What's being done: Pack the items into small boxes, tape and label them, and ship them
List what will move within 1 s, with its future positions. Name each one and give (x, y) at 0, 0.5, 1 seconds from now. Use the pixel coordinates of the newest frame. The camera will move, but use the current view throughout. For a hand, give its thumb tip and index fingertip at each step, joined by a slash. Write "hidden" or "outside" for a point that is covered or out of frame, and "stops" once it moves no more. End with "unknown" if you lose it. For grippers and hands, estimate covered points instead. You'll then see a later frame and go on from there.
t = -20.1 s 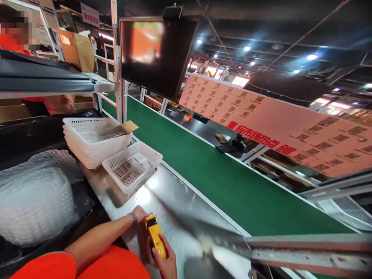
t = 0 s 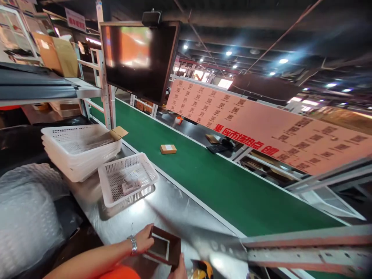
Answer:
small open cardboard box: (163, 247) (155, 236) (152, 240)
left hand: (154, 242)/(155, 225) (153, 246)/(156, 225) (147, 242)/(145, 224)

